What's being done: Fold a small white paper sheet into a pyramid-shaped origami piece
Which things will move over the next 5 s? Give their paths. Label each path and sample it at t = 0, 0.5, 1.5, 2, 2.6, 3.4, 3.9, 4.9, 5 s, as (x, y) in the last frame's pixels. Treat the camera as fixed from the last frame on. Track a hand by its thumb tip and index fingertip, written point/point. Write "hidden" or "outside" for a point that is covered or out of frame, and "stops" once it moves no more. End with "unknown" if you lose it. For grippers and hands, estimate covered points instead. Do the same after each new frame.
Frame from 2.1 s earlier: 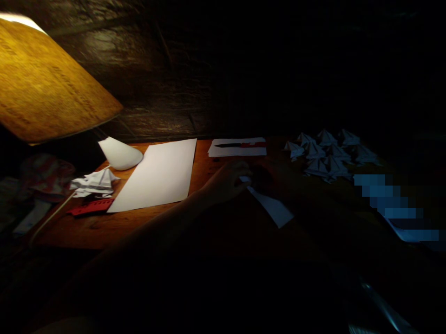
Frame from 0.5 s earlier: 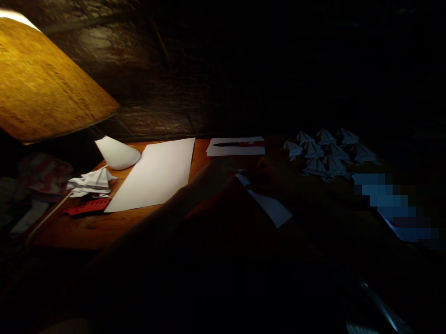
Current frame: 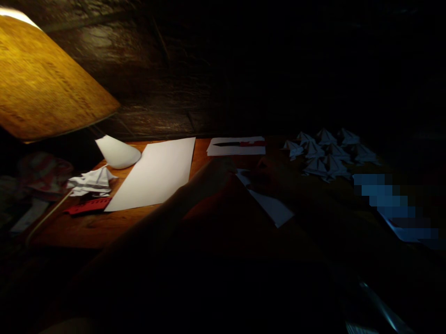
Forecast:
left hand: (230, 172)/(237, 176) (221, 164)/(234, 165) (223, 170)/(237, 169) (233, 179)/(245, 175) (247, 184)/(244, 174) (250, 187)/(254, 171) (250, 188)/(255, 176) (251, 187)/(259, 187) (251, 187)/(258, 187)
right hand: (250, 188)/(246, 177) (250, 187)/(246, 176) (249, 188)/(246, 176) (250, 187)/(249, 178) (251, 186)/(250, 174) (265, 191)/(257, 175) (272, 189)/(266, 180) stops

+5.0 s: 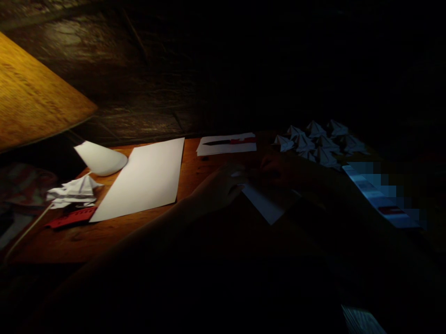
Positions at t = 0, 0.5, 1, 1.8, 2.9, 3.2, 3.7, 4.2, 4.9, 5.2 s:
left hand: (243, 186)/(251, 185) (244, 186)/(249, 188) (244, 186)/(249, 188) (243, 186)/(250, 184) (239, 188)/(246, 187) (239, 187)/(244, 189) (239, 185)/(241, 187) (238, 186)/(243, 186) (238, 186)/(241, 185) (237, 187)/(243, 182)
right hand: (264, 183)/(259, 180) (270, 175)/(261, 178) (271, 172)/(262, 173) (267, 174)/(266, 178) (252, 179)/(249, 175) (252, 178)/(253, 179) (245, 180)/(247, 175) (247, 181)/(245, 177) (246, 179)/(244, 174) (245, 181)/(249, 177)

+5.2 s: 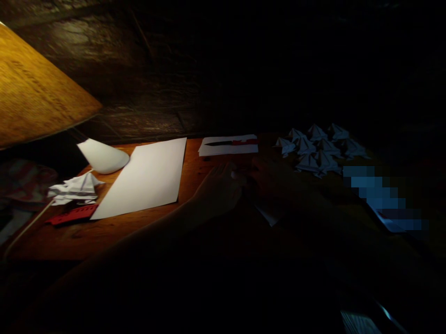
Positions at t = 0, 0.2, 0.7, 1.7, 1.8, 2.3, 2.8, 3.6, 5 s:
left hand: (238, 187)/(245, 183) (240, 186)/(244, 179) (239, 187)/(240, 180) (242, 186)/(239, 175) (242, 185)/(235, 174) (245, 186)/(226, 171) (244, 188)/(247, 182) stops
right hand: (246, 182)/(250, 178) (251, 178)/(258, 179) (260, 175)/(269, 176) (248, 175)/(265, 173) (245, 175)/(266, 173) (250, 175)/(266, 173) (259, 173)/(265, 174) (254, 173)/(253, 176) (249, 178)/(253, 180)

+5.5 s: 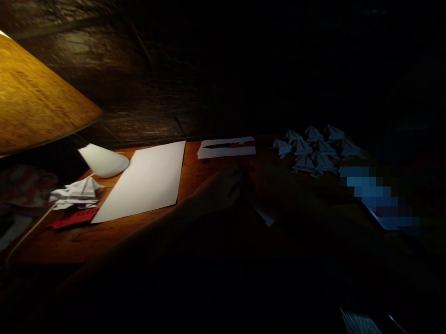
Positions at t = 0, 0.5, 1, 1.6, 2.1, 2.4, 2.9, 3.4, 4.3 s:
left hand: (238, 189)/(242, 186) (239, 187)/(242, 187) (240, 189)/(246, 183) (241, 190)/(249, 182) (242, 189)/(251, 184) stops
right hand: (247, 179)/(251, 181) (253, 176)/(257, 179) (269, 173)/(268, 176) (265, 173)/(269, 175) (256, 178)/(255, 177) (256, 178)/(255, 177) (255, 179)/(254, 177) (260, 176)/(254, 172) (269, 172)/(258, 169)

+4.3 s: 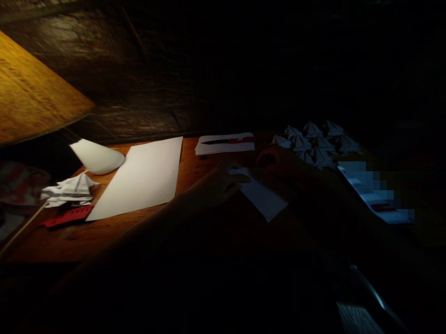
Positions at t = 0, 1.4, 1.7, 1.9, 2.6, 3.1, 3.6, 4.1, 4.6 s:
left hand: (239, 186)/(249, 183) (241, 186)/(249, 183) (241, 187)/(248, 184) (240, 187)/(245, 186) (235, 190)/(237, 191) (239, 184)/(248, 176) (239, 185)/(245, 180) (237, 186)/(241, 184) (237, 186)/(242, 182)
right hand: (268, 168)/(257, 165) (254, 170)/(255, 163) (253, 171)/(255, 163) (253, 172)/(255, 163) (252, 171)/(254, 163) (252, 171)/(254, 164) (251, 171)/(253, 169) (249, 179)/(249, 177) (246, 179)/(246, 174)

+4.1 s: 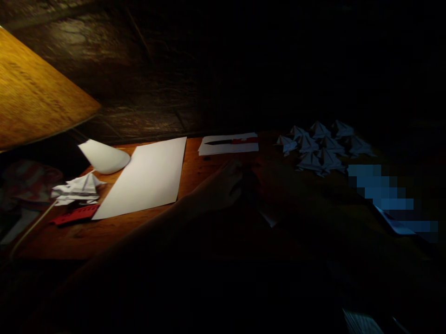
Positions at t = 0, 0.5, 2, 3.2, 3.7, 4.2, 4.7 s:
left hand: (241, 187)/(244, 186) (240, 188)/(245, 184) (239, 186)/(243, 177) (243, 187)/(227, 173) (245, 187)/(225, 174) (237, 180)/(224, 172) (228, 169)/(223, 169)
right hand: (253, 181)/(253, 178) (250, 181)/(249, 176) (244, 181)/(246, 171) (260, 171)/(266, 176) (266, 170)/(275, 173) (263, 171)/(271, 173) (252, 184)/(251, 171)

